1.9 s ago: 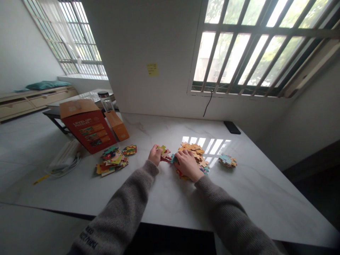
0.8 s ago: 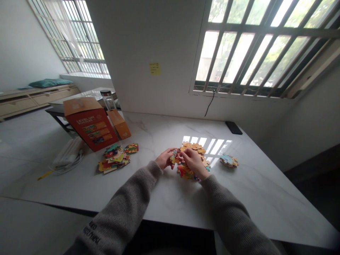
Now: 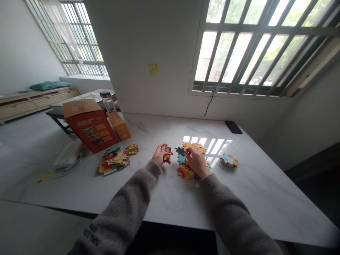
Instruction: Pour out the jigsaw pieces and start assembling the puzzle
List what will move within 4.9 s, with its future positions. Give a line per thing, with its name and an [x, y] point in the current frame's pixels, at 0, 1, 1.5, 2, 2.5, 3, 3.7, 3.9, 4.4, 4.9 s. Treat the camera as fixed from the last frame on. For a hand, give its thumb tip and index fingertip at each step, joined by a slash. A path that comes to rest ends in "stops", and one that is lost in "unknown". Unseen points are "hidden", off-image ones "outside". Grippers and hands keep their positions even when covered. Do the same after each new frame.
stack of red and yellow puzzle pieces: [167, 154] [169, 155] [169, 155] [172, 161] [176, 158] [231, 155] stops
red puzzle piece: hidden hidden [183, 150] [177, 155] [176, 156] hidden hidden hidden hidden hidden
bunch of dark blue puzzle pieces: hidden hidden hidden hidden hidden hidden hidden hidden [179, 143] [181, 152]
left hand: [168, 152]/[167, 145] [171, 149]/[168, 146] [169, 152]/[169, 147] [174, 157]/[173, 153] [175, 157]/[173, 155] [179, 159]/[179, 156] [174, 156]/[176, 155] [173, 155]/[174, 154] [172, 153]/[173, 153] [182, 158]/[180, 156]
right hand: [186, 151]/[186, 154] [183, 162]/[183, 157] [186, 151]/[186, 157] [182, 155]/[182, 155] [181, 158]/[180, 151] [236, 151]/[232, 149] [214, 150]/[210, 147] [184, 154]/[185, 143] [183, 148]/[180, 145] [184, 151]/[183, 149]

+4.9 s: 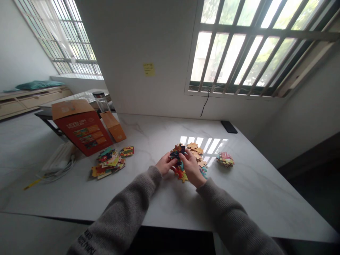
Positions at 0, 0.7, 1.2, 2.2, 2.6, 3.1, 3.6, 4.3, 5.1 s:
bunch of dark blue puzzle pieces: [177, 153] [167, 151] [172, 155] [182, 156] [182, 158] [186, 159] [180, 157] [182, 157] [176, 156]
bunch of purple and teal puzzle pieces: hidden hidden hidden hidden [173, 154] [173, 156] [169, 159] [167, 158] [162, 156]
left hand: [179, 159]/[177, 157] [167, 150]/[168, 150] [173, 155]/[174, 154] [170, 155]/[167, 150] [171, 154]/[167, 154] [172, 155]/[167, 154] [168, 150]/[171, 155] [170, 156]/[172, 153] [171, 153]/[168, 154]
right hand: [181, 152]/[180, 151] [186, 151]/[188, 147] [182, 153]/[181, 155] [183, 153]/[181, 153] [181, 155]/[179, 154] [183, 153]/[183, 154] [179, 156]/[178, 155] [183, 154]/[181, 150] [180, 156]/[179, 153]

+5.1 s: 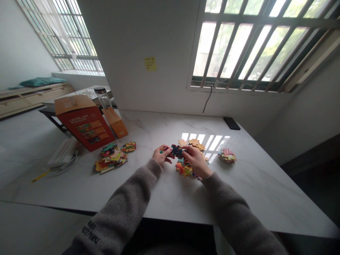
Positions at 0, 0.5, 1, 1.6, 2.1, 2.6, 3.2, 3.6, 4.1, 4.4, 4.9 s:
bunch of dark blue puzzle pieces: [178, 152] [183, 147] [179, 152] [182, 148] [187, 146] [183, 148] [228, 148] [226, 153] stops
bunch of purple and teal puzzle pieces: [164, 152] [163, 151] [168, 153] [170, 152] [170, 153] [168, 151] [169, 156] [172, 157] [171, 158] [171, 154] [134, 144]
left hand: [173, 148]/[170, 150] [173, 148]/[169, 150] [177, 154]/[173, 150] [176, 153]/[174, 149] [176, 157]/[175, 150] [174, 150]/[172, 148] [169, 152]/[167, 149] [173, 152]/[169, 151] [172, 153]/[169, 152] [173, 152]/[169, 151] [136, 143]/[136, 141]
right hand: [182, 151]/[181, 149] [189, 147]/[189, 147] [182, 151]/[183, 153] [185, 150]/[187, 150] [188, 147]/[191, 149] [186, 149]/[184, 150] [233, 145]/[229, 142] [232, 150]/[230, 149] [205, 155]/[201, 151] [195, 157]/[190, 157] [195, 157]/[191, 157]

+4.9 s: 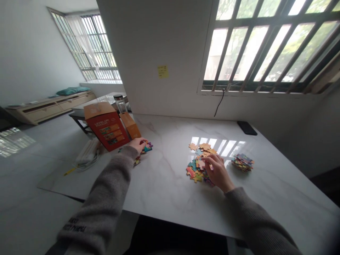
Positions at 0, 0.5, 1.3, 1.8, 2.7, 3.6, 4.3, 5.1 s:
bunch of green, red and dark puzzle pieces: hidden hidden hidden [181, 157] [179, 152] [176, 149] stops
orange-red puzzle piece: hidden hidden hidden [188, 170] [188, 170] [188, 170] [186, 167] [181, 158]
left hand: [148, 145]/[148, 143] [145, 144]/[144, 141] [193, 169]/[195, 161] [181, 151]/[180, 154] [180, 150]/[176, 151] [176, 147]/[173, 148] stops
right hand: [206, 162]/[202, 161] [207, 160]/[203, 160] [202, 167]/[200, 158] [199, 159]/[196, 156] [204, 160]/[203, 158] [189, 157]/[190, 158] [186, 167]/[188, 162] [193, 172]/[192, 163]

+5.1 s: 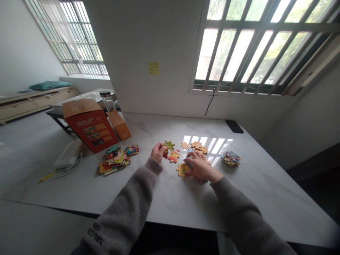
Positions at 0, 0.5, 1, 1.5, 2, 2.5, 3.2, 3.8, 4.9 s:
bunch of green, red and dark puzzle pieces: [168, 147] [168, 147] [168, 147] [168, 147] [173, 151] [170, 150] [172, 152] [176, 156] [175, 155]
yellow puzzle piece: [183, 170] [174, 161] stops
maroon puzzle piece: hidden hidden [188, 140] [183, 141] [180, 151] [171, 152] [172, 153] hidden hidden
brownish puzzle piece: hidden hidden hidden hidden hidden [195, 146] [192, 149] [179, 156] [177, 155]
left hand: [168, 146]/[164, 147] [167, 146]/[165, 147] [168, 146]/[165, 147] [169, 146]/[165, 148] [174, 149]/[172, 149] [174, 149]/[171, 149] [174, 150]/[172, 150] [181, 157]/[180, 154] [177, 153]/[178, 152]
right hand: [185, 171]/[184, 162] [177, 163]/[175, 156] [185, 146]/[184, 140] [185, 139]/[185, 141] [187, 150]/[184, 151] [198, 147]/[193, 145] [196, 148]/[195, 153] [191, 152]/[190, 151] [197, 149]/[195, 153]

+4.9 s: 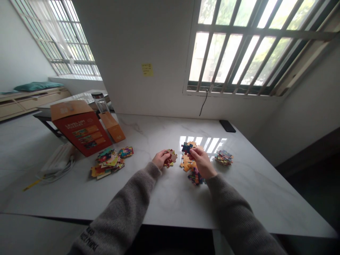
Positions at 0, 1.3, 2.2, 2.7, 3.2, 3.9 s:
bunch of green, red and dark puzzle pieces: [170, 156] [165, 151] stops
navy puzzle piece: [187, 147] [165, 150] stops
blue puzzle piece: hidden [185, 156] [170, 159] [170, 159] [170, 159] hidden
orange and blue puzzle piece: hidden hidden [185, 158] [182, 157] [175, 154] [170, 160]
left hand: [172, 154]/[172, 152] [165, 150]/[163, 150] stops
right hand: [190, 149]/[189, 153] [186, 158]/[186, 161] [185, 161]/[184, 156] [183, 161]/[181, 155] [178, 156]/[177, 157] [191, 148]/[192, 148]

